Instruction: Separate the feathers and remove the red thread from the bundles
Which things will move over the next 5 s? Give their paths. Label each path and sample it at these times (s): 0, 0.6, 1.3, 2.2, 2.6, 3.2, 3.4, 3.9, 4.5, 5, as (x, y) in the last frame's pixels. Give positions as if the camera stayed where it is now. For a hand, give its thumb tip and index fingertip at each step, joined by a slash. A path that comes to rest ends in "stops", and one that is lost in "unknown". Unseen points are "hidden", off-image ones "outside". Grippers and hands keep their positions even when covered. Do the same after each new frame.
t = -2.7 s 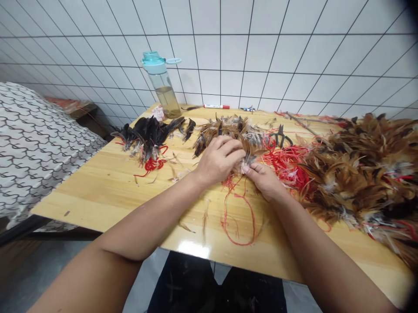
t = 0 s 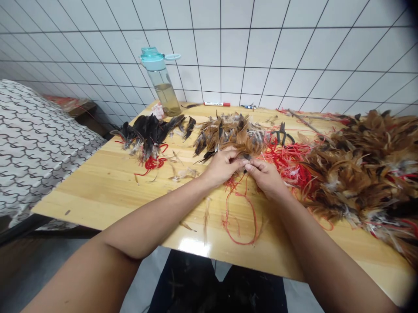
bunch of brown feathers: (246, 146) (245, 149) (264, 139) (268, 140) (270, 140) (254, 145) (253, 147) (251, 147) (251, 150) (252, 151)
left hand: (248, 161)/(243, 163) (251, 161)/(246, 166) (238, 143)/(243, 143) (252, 128)/(255, 129) (259, 145)/(247, 150) (258, 153)/(250, 158) (259, 156)/(250, 160) (260, 158)/(251, 156) (254, 157)/(252, 159) (257, 157)/(254, 166)
right hand: (242, 165)/(242, 169) (245, 162)/(247, 171) (262, 152)/(262, 160) unknown

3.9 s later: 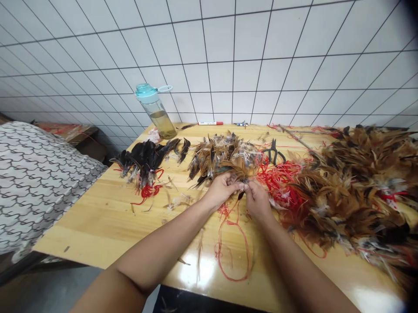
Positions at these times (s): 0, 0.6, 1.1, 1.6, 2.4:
left hand: (248, 185)/(241, 181) (243, 184)/(242, 184) (245, 184)/(244, 192) (247, 186)/(243, 192) (248, 185)/(241, 190)

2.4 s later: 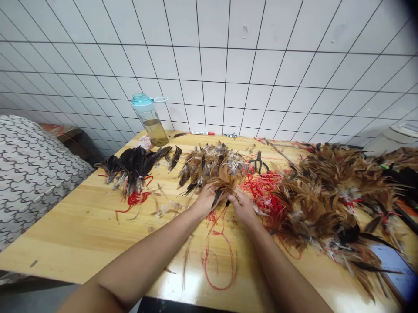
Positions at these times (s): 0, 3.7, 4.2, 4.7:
bunch of brown feathers: (227, 184) (243, 175) hidden hidden
left hand: (234, 192)/(228, 196) (202, 167)/(203, 167) (178, 183)/(181, 181) (192, 189)/(194, 190)
right hand: (228, 194)/(227, 201) (242, 186)/(241, 194) unknown

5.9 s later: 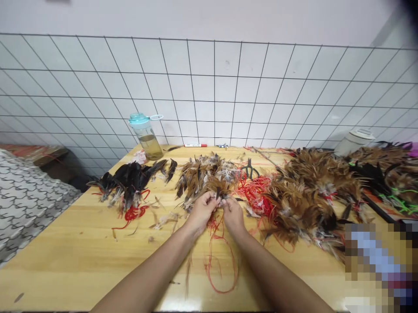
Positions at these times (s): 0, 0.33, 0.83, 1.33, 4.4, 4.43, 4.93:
left hand: (223, 197)/(218, 200) (221, 196)/(217, 199) (195, 190)/(198, 188) (189, 201)/(190, 201) (184, 196)/(196, 205) (193, 197)/(199, 205) (207, 204)/(203, 209)

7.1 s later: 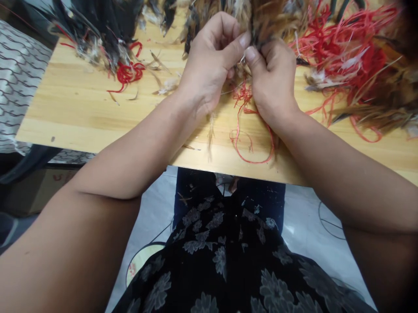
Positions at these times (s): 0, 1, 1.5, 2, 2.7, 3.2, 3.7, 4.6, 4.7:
bunch of brown feathers: (261, 19) (261, 18) (263, 18) (265, 8) (255, 25) (249, 26) (254, 13) (235, 23) (237, 23)
left hand: (257, 35)/(238, 43) (256, 50)/(243, 49) (249, 56)/(244, 51) (253, 58)/(248, 63) (258, 56)/(242, 71) (259, 52)/(244, 72) (134, 139)/(137, 121) (186, 199)/(188, 201) (185, 196)/(187, 199)
right hand: (239, 49)/(241, 56) (243, 58)/(247, 79) (241, 60)/(244, 78) unknown

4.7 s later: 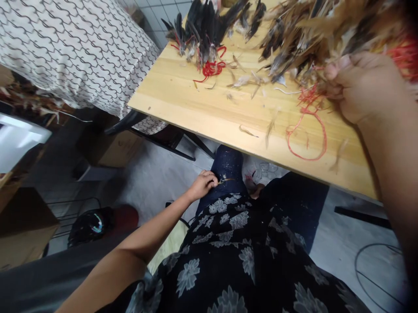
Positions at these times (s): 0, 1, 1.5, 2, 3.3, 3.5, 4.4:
bunch of brown feathers: (336, 28) (347, 29) (345, 30) (344, 31) (341, 39) (342, 42) (335, 48)
thin brown feather: (226, 180) (225, 180) (225, 172) (230, 176) (230, 175) (233, 178) (227, 180)
left hand: (217, 183)/(217, 186) (220, 177)/(225, 179) (219, 171)/(220, 173) (225, 178)/(226, 180) (226, 171)/(227, 172) (227, 174)/(227, 176) (222, 180)/(220, 181)

